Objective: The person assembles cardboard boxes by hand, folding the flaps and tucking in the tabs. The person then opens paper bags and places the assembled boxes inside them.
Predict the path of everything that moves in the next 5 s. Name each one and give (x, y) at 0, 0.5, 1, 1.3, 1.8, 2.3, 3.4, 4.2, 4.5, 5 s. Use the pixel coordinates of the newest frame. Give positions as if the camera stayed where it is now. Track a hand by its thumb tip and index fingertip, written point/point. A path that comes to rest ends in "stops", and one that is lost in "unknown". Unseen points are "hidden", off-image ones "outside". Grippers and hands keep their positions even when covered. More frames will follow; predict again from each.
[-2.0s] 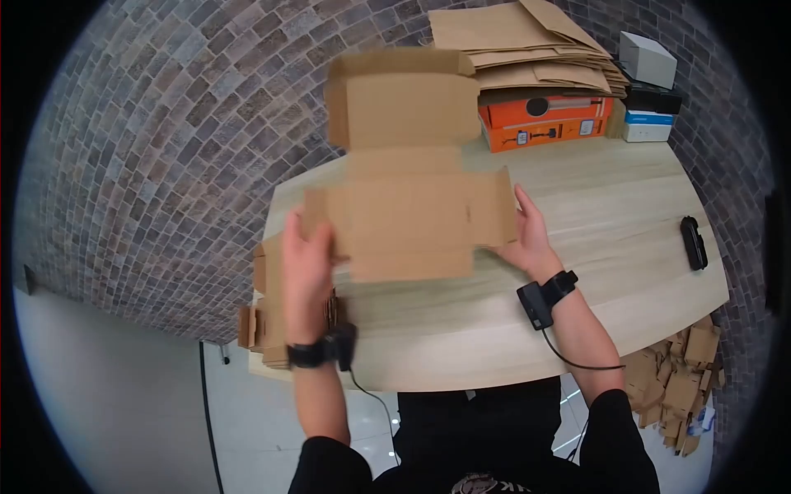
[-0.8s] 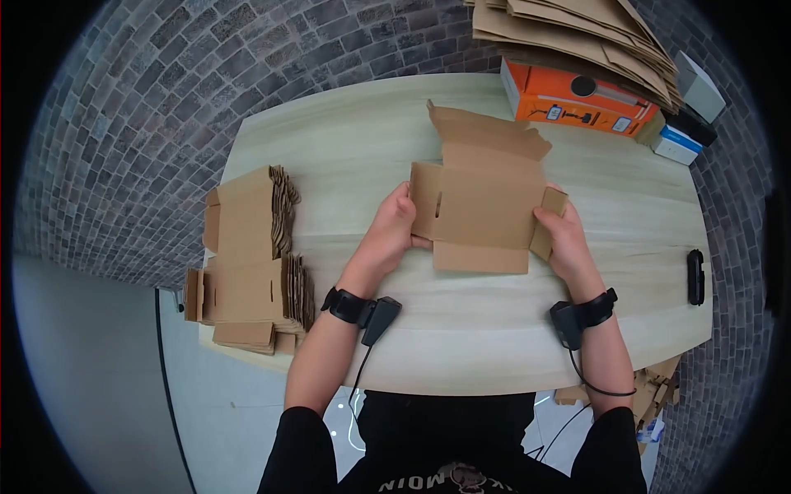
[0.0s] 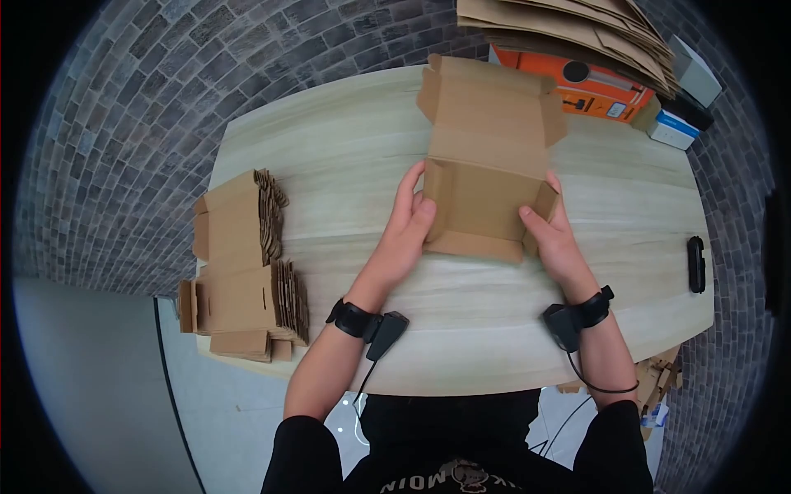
brown cardboard mailer box: (487, 175) (481, 193) (482, 176) (489, 223) (486, 220) (480, 234) (511, 217) (494, 212) (492, 214) (491, 222)
left hand: (431, 200)/(420, 168) (430, 221)/(422, 163) (448, 219)/(433, 173) (456, 232)/(419, 174) (443, 215)/(429, 168) (416, 204)/(430, 171) (466, 260)/(457, 200) (453, 231)/(428, 172) (451, 226)/(423, 162) (425, 208)/(439, 170)
right hand: (524, 207)/(533, 165) (527, 220)/(530, 165) (523, 207)/(540, 163) (521, 210)/(533, 178) (532, 203)/(533, 172) (534, 233)/(516, 174) (583, 184)/(532, 163) (543, 205)/(546, 160) (544, 207)/(553, 157) (530, 219)/(553, 159)

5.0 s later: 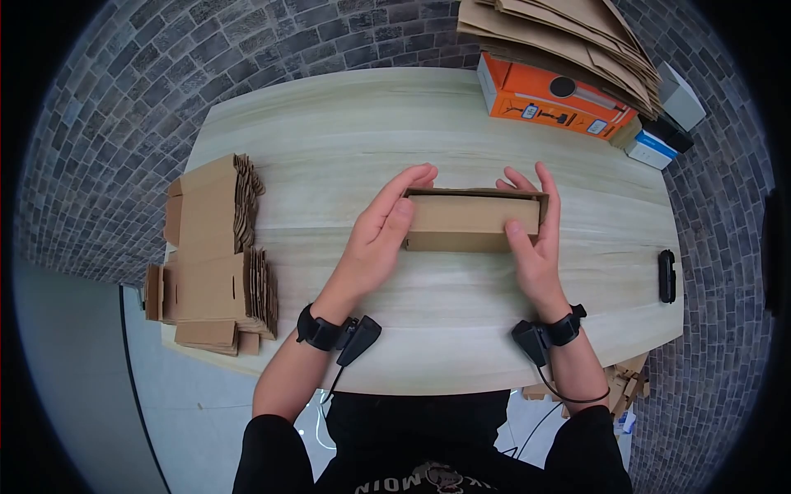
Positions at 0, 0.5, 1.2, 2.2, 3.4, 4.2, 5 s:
brown cardboard mailer box: (472, 220) (477, 225) (464, 234) (472, 223) stops
left hand: (410, 200)/(424, 166) (410, 206)/(433, 173) (385, 197)/(425, 165) (398, 245)/(379, 225) (398, 217)/(396, 202) (412, 221)/(418, 188) (407, 209)/(418, 184)
right hand: (511, 219)/(536, 164) (519, 215)/(537, 163) (502, 229)/(522, 173) (518, 214)/(539, 166) (522, 215)/(534, 164) (525, 214)/(525, 163) (543, 208)/(519, 186)

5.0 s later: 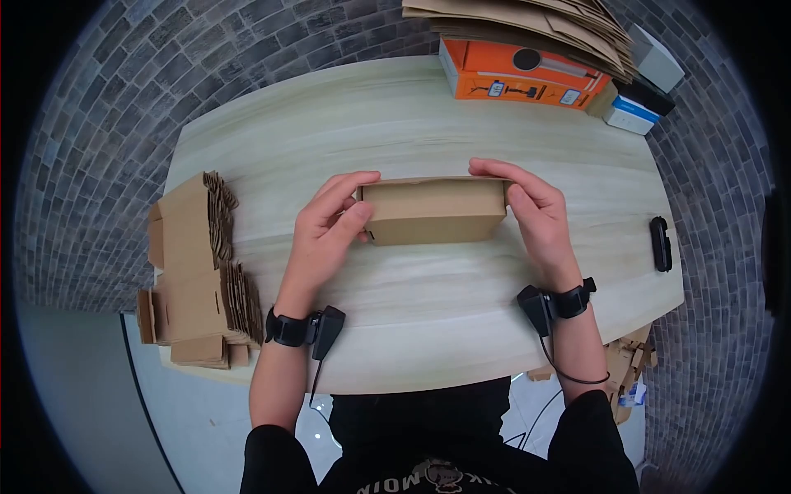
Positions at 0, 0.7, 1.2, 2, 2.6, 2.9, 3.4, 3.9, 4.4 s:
brown cardboard mailer box: (435, 210) (435, 209) (431, 206) (397, 151) (327, 103) stops
brown cardboard mailer box: (187, 273) (187, 273) (187, 273) (187, 273) (187, 273) (185, 287) (166, 275) (275, 184) (391, 202)
left hand: (366, 205)/(376, 178) (359, 200)/(379, 185) (380, 227)/(378, 181) (339, 172)/(331, 161) (296, 298)/(306, 289) (137, 303)/(131, 300) (95, 290)/(92, 291) (150, 239)/(134, 167) (339, 202)/(321, 165)
right hand: (510, 186)/(482, 166) (505, 203)/(481, 184) (498, 215)/(475, 173) (507, 184)/(500, 146) (498, 186)/(486, 170) (496, 186)/(483, 173) (494, 189)/(482, 177) (472, 210)/(453, 203) (476, 200)/(452, 188)

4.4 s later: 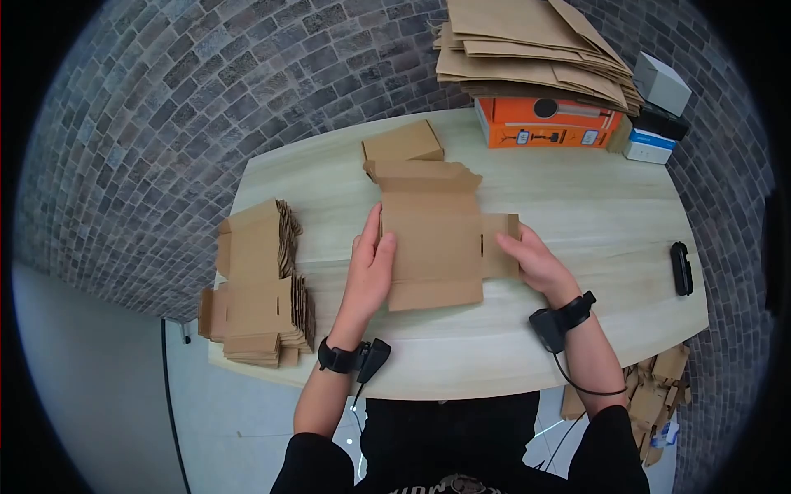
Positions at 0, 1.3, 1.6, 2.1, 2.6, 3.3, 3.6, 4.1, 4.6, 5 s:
brown cardboard mailer box: (433, 237) (469, 225) (478, 220) (482, 250) (476, 256) (469, 270) (458, 255) (467, 223) (463, 232) (466, 241)
left hand: (389, 232)/(376, 204) (427, 258)/(411, 209) (435, 260)/(426, 220) (449, 274)/(424, 210) (435, 264)/(422, 215) (430, 255)/(410, 215) (406, 238)/(396, 215) (358, 222)/(420, 224) (412, 242)/(403, 213) (411, 237)/(405, 212)
right hand: (497, 233)/(480, 224) (503, 225)/(500, 199) (503, 221)/(505, 192) (503, 223)/(496, 210) (508, 231)/(501, 197) (493, 246)/(495, 195) (499, 236)/(503, 191) (489, 249)/(500, 203) (503, 227)/(501, 198) (507, 233)/(506, 193)

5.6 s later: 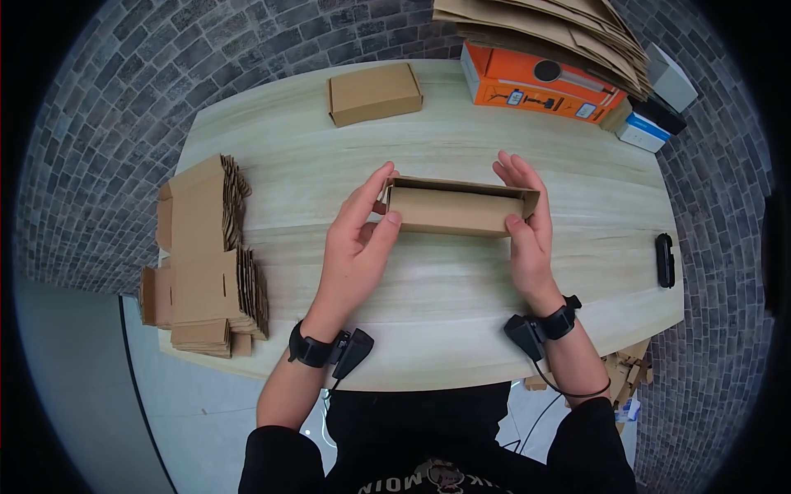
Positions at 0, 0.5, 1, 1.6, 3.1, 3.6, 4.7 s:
brown cardboard mailer box: (459, 207) (458, 213) (459, 216) (461, 217) (454, 217) (455, 209) (430, 202)
left hand: (394, 214)/(387, 166) (391, 211)/(392, 167) (397, 222)/(398, 181) (394, 213)/(389, 180) (387, 232)/(398, 201) (400, 238)/(402, 193) (412, 243)/(390, 164)
right hand: (512, 215)/(519, 154) (519, 204)/(519, 150) (517, 204)/(507, 175) (515, 205)/(505, 176) (512, 197)/(494, 167) (528, 180)/(494, 163) (494, 210)/(474, 197)

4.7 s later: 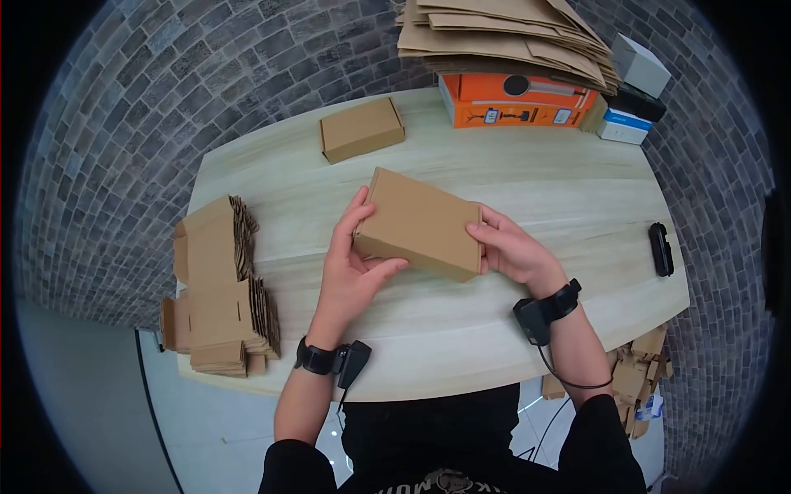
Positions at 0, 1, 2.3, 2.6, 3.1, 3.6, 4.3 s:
brown cardboard mailer box: (420, 225) (396, 214) (350, 124) stops
brown paper bag: (501, 9) (501, 9) (501, 9) outside outside (489, 2) outside
left hand: (398, 262)/(371, 195) (404, 243)/(416, 241) (381, 243)/(392, 241) (369, 239)/(379, 234) (366, 236)/(377, 230) stops
right hand: (471, 224)/(454, 215) (440, 252)/(459, 199) (518, 68)/(508, 70) outside outside outside outside

